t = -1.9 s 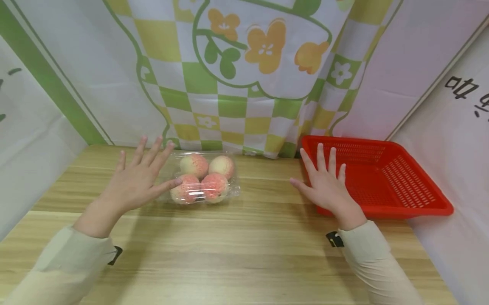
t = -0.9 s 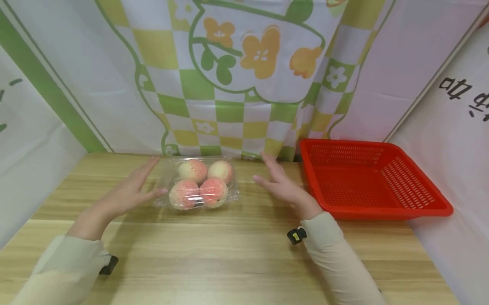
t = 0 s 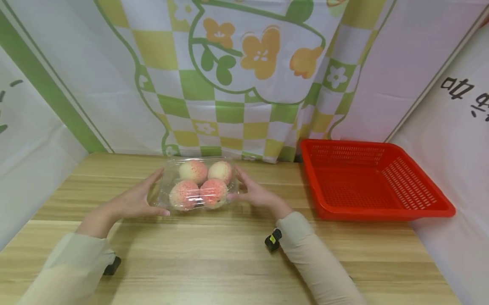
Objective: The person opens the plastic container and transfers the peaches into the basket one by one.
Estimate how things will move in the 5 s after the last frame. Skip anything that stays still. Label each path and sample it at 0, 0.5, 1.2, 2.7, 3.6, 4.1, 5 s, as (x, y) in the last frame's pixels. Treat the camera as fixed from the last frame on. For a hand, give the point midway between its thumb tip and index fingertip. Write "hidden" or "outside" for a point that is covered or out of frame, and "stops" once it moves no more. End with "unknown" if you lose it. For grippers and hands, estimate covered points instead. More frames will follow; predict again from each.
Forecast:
clear plastic clamshell container: (199, 185) (198, 185) (203, 185) (248, 198) stops
pink and yellow peach: (214, 193) (214, 193) (219, 195) (261, 208) stops
pink and yellow peach: (184, 196) (184, 195) (190, 195) (232, 207) stops
left hand: (162, 187) (163, 188) (169, 188) (211, 198) (203, 209) (202, 215) (203, 216)
right hand: (227, 179) (225, 179) (230, 182) (273, 197) (232, 191) (213, 204) (214, 206)

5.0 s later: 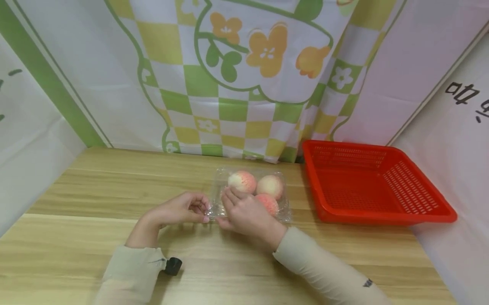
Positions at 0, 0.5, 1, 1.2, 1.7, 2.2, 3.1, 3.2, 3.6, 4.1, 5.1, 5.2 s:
clear plastic clamshell container: (251, 197) (251, 197) (252, 196) (252, 196) (252, 196) (252, 196) (251, 196) (251, 196) (250, 192) (249, 191) (250, 185) (251, 185)
left hand: (203, 215) (204, 215) (206, 213) (206, 212) (208, 213) (210, 212) (209, 212) (209, 211) (208, 208) (207, 207) stops
right hand: (215, 205) (216, 204) (218, 204) (228, 200) (258, 201) (269, 202) (272, 200) (271, 199) (270, 194) (269, 182) (274, 150) (275, 148)

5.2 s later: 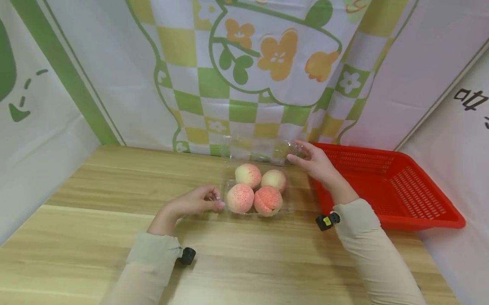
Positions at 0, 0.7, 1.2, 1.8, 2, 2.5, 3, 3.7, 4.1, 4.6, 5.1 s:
right hand: (283, 149) (284, 142) (289, 143) (286, 157) (281, 165) (268, 181) (260, 195) (251, 199) (252, 198) (252, 195) (253, 193)

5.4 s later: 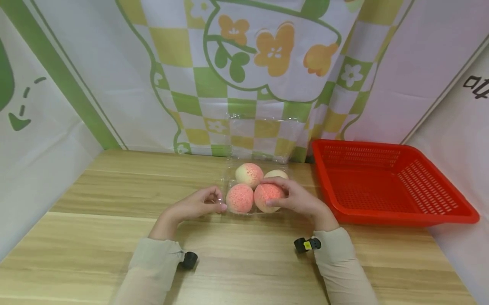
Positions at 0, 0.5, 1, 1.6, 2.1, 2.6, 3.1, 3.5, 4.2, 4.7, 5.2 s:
pink and yellow peach: (268, 197) (269, 195) (268, 193) (270, 187) (279, 177) (297, 163) (319, 150) (334, 147) (345, 145) (346, 151) (339, 164)
right hand: (256, 192) (257, 189) (256, 187) (259, 181) (267, 173) (284, 159) (304, 145) (321, 142) (333, 137) (331, 144) (324, 159)

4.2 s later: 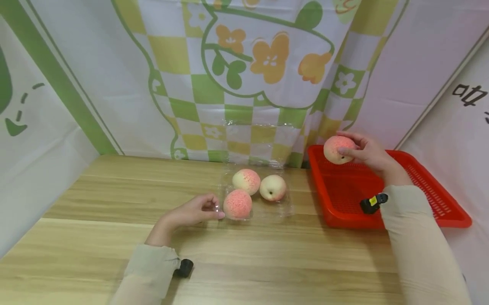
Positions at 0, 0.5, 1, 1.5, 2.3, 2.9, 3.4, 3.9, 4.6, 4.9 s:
pink and yellow peach: (339, 150) (340, 155) (334, 168) (331, 175) (330, 180) (341, 181) stops
right hand: (328, 142) (326, 149) (320, 164) (315, 171) (315, 174) (321, 152) (321, 129) (307, 129) (277, 154) (265, 164)

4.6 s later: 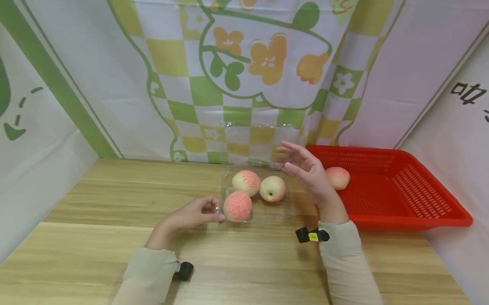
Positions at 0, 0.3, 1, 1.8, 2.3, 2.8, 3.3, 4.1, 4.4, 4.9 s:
right hand: (276, 155) (265, 164) (243, 192) (230, 203) (227, 204) (227, 204) (227, 201) (229, 198) stops

